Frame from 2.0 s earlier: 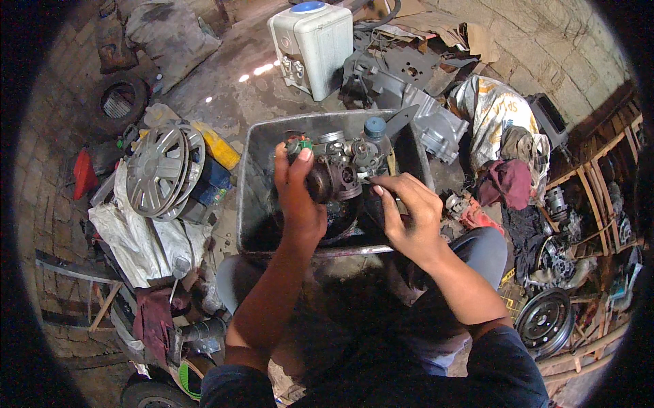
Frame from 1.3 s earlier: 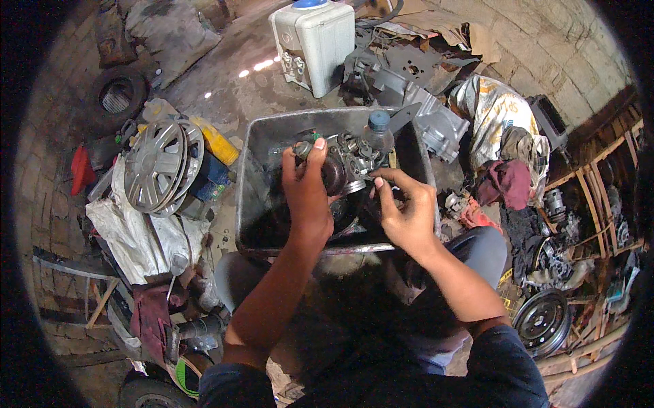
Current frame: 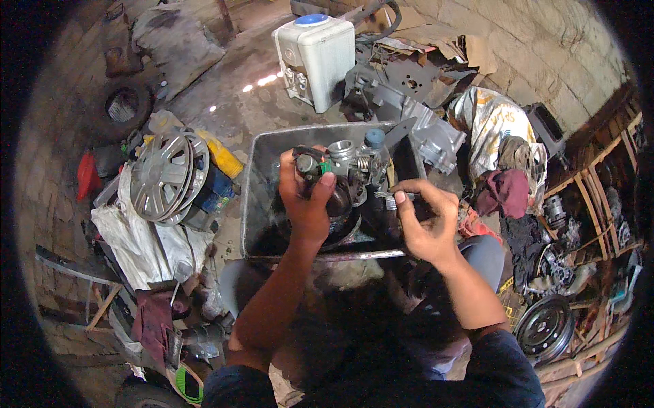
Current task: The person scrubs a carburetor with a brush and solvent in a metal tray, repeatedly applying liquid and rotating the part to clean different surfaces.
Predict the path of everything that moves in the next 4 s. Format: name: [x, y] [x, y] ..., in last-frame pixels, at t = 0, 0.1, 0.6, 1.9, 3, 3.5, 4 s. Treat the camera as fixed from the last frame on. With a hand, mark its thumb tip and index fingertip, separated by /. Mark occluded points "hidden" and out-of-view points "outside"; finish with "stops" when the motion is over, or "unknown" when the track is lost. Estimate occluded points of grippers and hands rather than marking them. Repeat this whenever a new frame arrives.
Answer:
metal carburetor with green connector: [339, 173] [340, 173] [342, 174] [340, 169] [342, 172] [335, 174] [325, 167]
small thin scrubbing brush: [401, 197] [392, 199] [379, 198] [385, 190] [374, 186] [361, 190] [385, 191]
left hand: [328, 172]/[310, 152] [331, 177]/[308, 151] [344, 194]/[314, 156] [341, 180]/[311, 154] [344, 176]/[314, 156] [329, 177]/[294, 158] [308, 173]/[282, 147]
right hand: [400, 195]/[397, 191] [398, 200]/[396, 195] [387, 203]/[386, 194] [391, 194]/[390, 188] [387, 209]/[380, 185] [373, 213]/[369, 192] [389, 197]/[393, 188]

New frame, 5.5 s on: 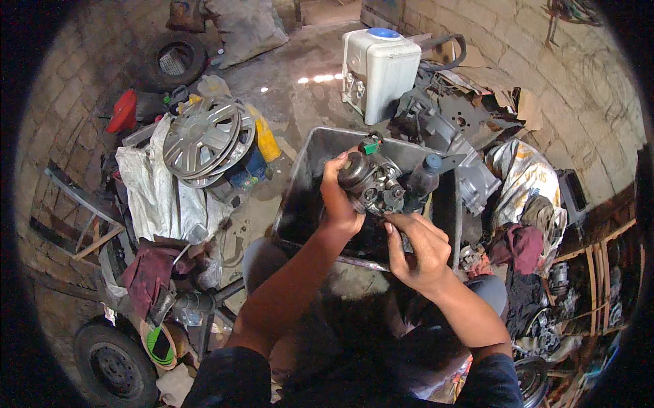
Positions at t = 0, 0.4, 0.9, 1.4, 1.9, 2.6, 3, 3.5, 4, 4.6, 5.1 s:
small thin scrubbing brush: [384, 217] [383, 211] [384, 207] [400, 220] [386, 208] [379, 217] [410, 207] [396, 210] [387, 216] [395, 215] [391, 218]
left hand: [336, 154]/[369, 146] [335, 160]/[369, 145] [336, 165]/[357, 147] [341, 167]/[350, 150] [342, 168]/[351, 152] [333, 165]/[347, 150] [329, 160]/[349, 156] [328, 159]/[349, 153] [326, 162]/[343, 153] [327, 162]/[342, 151] [328, 163]/[350, 153]
right hand: [392, 226]/[393, 216] [389, 223]/[390, 207] [387, 211]/[383, 211] [396, 215]/[397, 203] [387, 219]/[389, 212] [383, 225]/[385, 219] [409, 211]/[410, 204] [400, 219]/[401, 208] [391, 226]/[391, 215] [396, 223]/[398, 217] [389, 224]/[393, 217]

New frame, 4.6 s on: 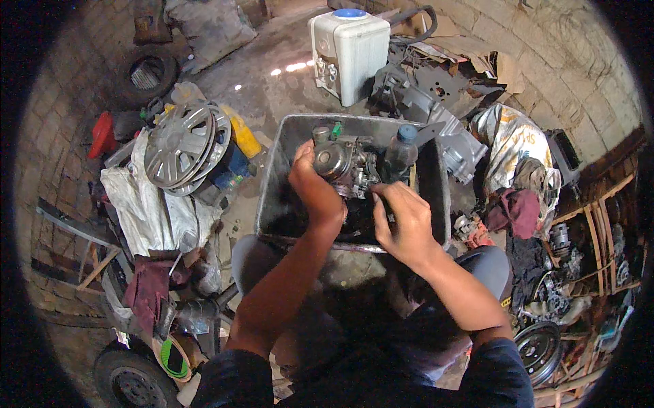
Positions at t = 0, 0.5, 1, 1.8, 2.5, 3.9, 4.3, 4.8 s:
metal carburetor with green connector: [342, 163] [342, 165] [344, 166] [346, 165] [349, 165] [345, 147] [348, 151] [354, 155]
small thin scrubbing brush: [375, 194] [372, 198] [373, 202] [369, 194] [365, 199] [400, 176] [395, 177] [401, 188]
left hand: [300, 150]/[314, 136] [299, 150]/[322, 136] [303, 151]/[317, 136] [304, 152]/[320, 136] [311, 155]/[323, 141] [305, 133]/[344, 123] [304, 137]/[340, 129] [306, 143]/[357, 127]
right hand: [378, 202]/[379, 195] [372, 204]/[374, 197] [377, 206]/[377, 199] [375, 207]/[371, 193] [372, 210]/[366, 192] [397, 179]/[401, 171] [391, 181]/[396, 173] [390, 184]/[400, 177]

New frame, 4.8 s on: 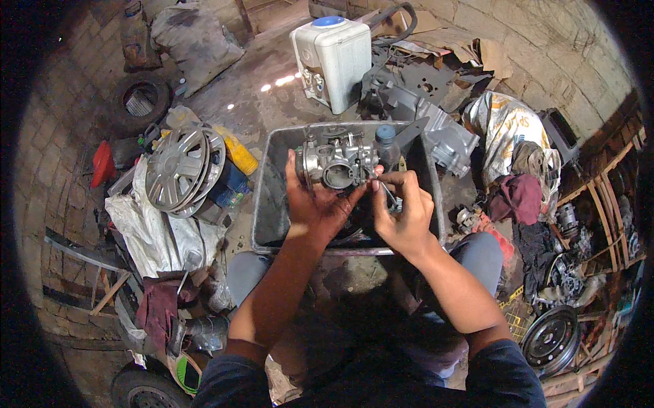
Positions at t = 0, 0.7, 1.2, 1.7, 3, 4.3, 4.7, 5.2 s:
metal carburetor with green connector: [338, 161] [340, 159] [331, 164] [334, 171] [341, 173] [307, 175] [320, 177] [329, 175]
small thin scrubbing brush: [385, 189] [372, 201] [384, 192] [380, 197] [366, 191] [382, 201] [367, 208] [361, 198]
left hand: [291, 155]/[337, 134] [290, 153]/[330, 138] [271, 162]/[306, 139] [289, 174]/[309, 146] [302, 156]/[319, 146] [244, 169]/[286, 145] [266, 168]/[300, 149] [286, 163]/[315, 146]
right hand: [375, 185]/[383, 178] [369, 200]/[371, 194] [384, 197]/[385, 186] [387, 202]/[383, 191] [381, 210]/[370, 196] [392, 207]/[393, 198] [374, 215]/[373, 204] [369, 206]/[365, 195]

